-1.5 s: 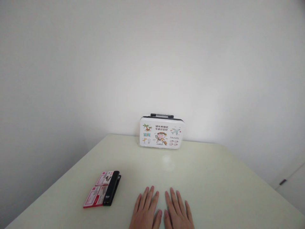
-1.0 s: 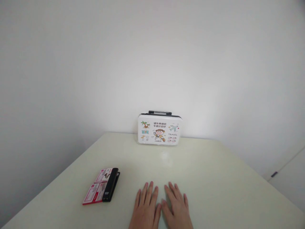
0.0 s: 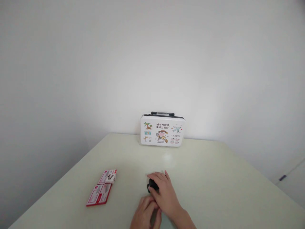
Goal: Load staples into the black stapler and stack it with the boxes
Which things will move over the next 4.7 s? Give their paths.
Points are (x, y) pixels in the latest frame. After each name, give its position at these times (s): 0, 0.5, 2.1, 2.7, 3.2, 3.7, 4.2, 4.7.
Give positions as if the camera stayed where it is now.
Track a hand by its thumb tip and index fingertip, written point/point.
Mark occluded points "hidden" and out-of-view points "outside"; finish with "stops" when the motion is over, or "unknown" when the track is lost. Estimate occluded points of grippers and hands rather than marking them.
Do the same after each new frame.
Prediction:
black stapler: (153, 186) (160, 185) (170, 183) (170, 183) (170, 183) (170, 183) (172, 189) (173, 189)
red staple box with staples picture: (104, 193) (104, 193) (161, 211) (159, 211) (169, 209) (174, 213) (165, 209) (165, 209)
left hand: (158, 210)/(162, 206) (155, 209)/(156, 193) unknown
right hand: (154, 188)/(147, 178) (161, 178)/(158, 171) (165, 203)/(167, 212) (166, 205)/(162, 208) (174, 201)/(172, 202) (172, 219)/(167, 207) (162, 191)/(163, 195) (164, 192)/(165, 193)

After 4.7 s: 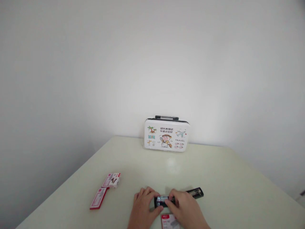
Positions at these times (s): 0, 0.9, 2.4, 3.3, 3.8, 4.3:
black stapler: (177, 198) (165, 200) (168, 206) stops
red and white staple box: (99, 198) (99, 198) (121, 218) (161, 214) stops
red and white staple box: (107, 180) (107, 180) (107, 180) (107, 180) (107, 180) (127, 209)
left hand: (162, 208)/(161, 199) (161, 210)/(160, 201) (123, 222)/(121, 199) outside/(163, 213) (104, 179)/(109, 169) (121, 220)/(128, 198)
right hand: (167, 200)/(169, 201) (170, 207)/(168, 202) (167, 203)/(167, 195) stops

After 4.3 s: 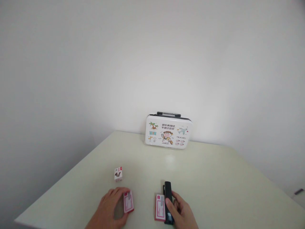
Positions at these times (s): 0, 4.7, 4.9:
black stapler: (168, 202) (224, 201) (224, 201)
red and white staple box: (128, 202) (217, 204) (217, 204)
left hand: (122, 212)/(129, 191) (152, 217)/(157, 224) (152, 216)/(156, 225)
right hand: (168, 198)/(167, 192) (173, 219)/(175, 226) (172, 215)/(178, 225)

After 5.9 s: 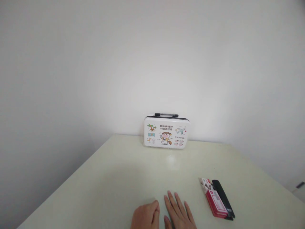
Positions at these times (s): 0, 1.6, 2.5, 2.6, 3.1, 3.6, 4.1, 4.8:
black stapler: (224, 199) (224, 199) (218, 196) (208, 195) (164, 188) (173, 191) (172, 191) (175, 196)
red staple box with staples picture: (214, 211) (214, 211) (212, 210) (201, 210) (150, 204) (150, 197) (150, 197) (138, 194)
red and white staple box: (215, 207) (215, 207) (213, 207) (203, 206) (151, 201) (133, 193) (136, 189) (136, 189)
red and white staple box: (217, 202) (217, 202) (214, 201) (203, 200) (152, 194) (133, 185) (118, 206) (119, 205)
small white staple remover box: (206, 185) (206, 185) (205, 184) (196, 184) (154, 177) stops
left hand: (155, 211)/(159, 217) (154, 214)/(159, 217) (154, 209)/(157, 216) (154, 208)/(157, 216) (152, 197)/(143, 187) (136, 187)/(132, 180) (121, 206)/(115, 198) (141, 198)/(144, 188)
right hand: (168, 216)/(164, 197) (168, 216)/(163, 198) (218, 190)/(216, 179) (207, 190)/(207, 178) (163, 187)/(168, 176) (170, 193)/(176, 181) (170, 194)/(176, 181) (178, 199)/(175, 187)

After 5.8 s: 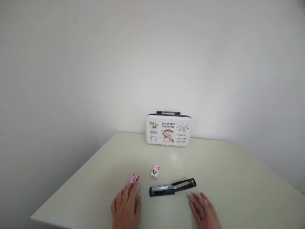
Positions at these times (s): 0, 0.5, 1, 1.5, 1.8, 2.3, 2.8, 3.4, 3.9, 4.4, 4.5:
black stapler: (173, 188) (173, 188) (173, 188) (173, 188) (173, 188) (173, 188) (173, 188) (173, 188) (163, 185) (167, 187) (168, 188)
red staple box with staples picture: (135, 191) (134, 196) (163, 215) (163, 209) (165, 206) (159, 209) (156, 208) (163, 209) (163, 208) (140, 209) (130, 206)
left hand: (136, 196)/(138, 184) (133, 202)/(137, 190) (159, 213)/(161, 205) (157, 222)/(157, 209) (152, 218)/(153, 201) (153, 219)/(153, 194) (153, 217)/(153, 206) (161, 219)/(159, 197) (163, 218)/(159, 194) (141, 211)/(137, 201) (132, 203)/(127, 193)

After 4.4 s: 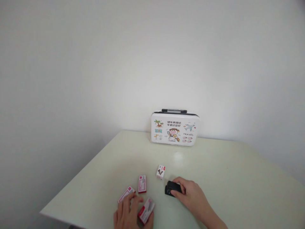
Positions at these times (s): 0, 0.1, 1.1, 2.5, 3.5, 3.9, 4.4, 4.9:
black stapler: (174, 189) (175, 189) (167, 184) (131, 183) stops
red staple box with staples picture: (146, 211) (136, 206) (155, 192) (121, 190) stops
red and white staple box: (142, 184) (142, 184) (152, 172) (120, 173) stops
red and white staple box: (127, 194) (130, 194) hidden (114, 189) stops
small white staple remover box: (161, 172) (161, 172) (159, 173) (126, 174) stops
left hand: (147, 212)/(143, 201) (138, 204)/(132, 193) (158, 190)/(155, 171) (170, 203)/(166, 185) stops
right hand: (174, 192)/(174, 189) (175, 192)/(174, 188) (164, 174)/(165, 176) (186, 207)/(188, 190) stops

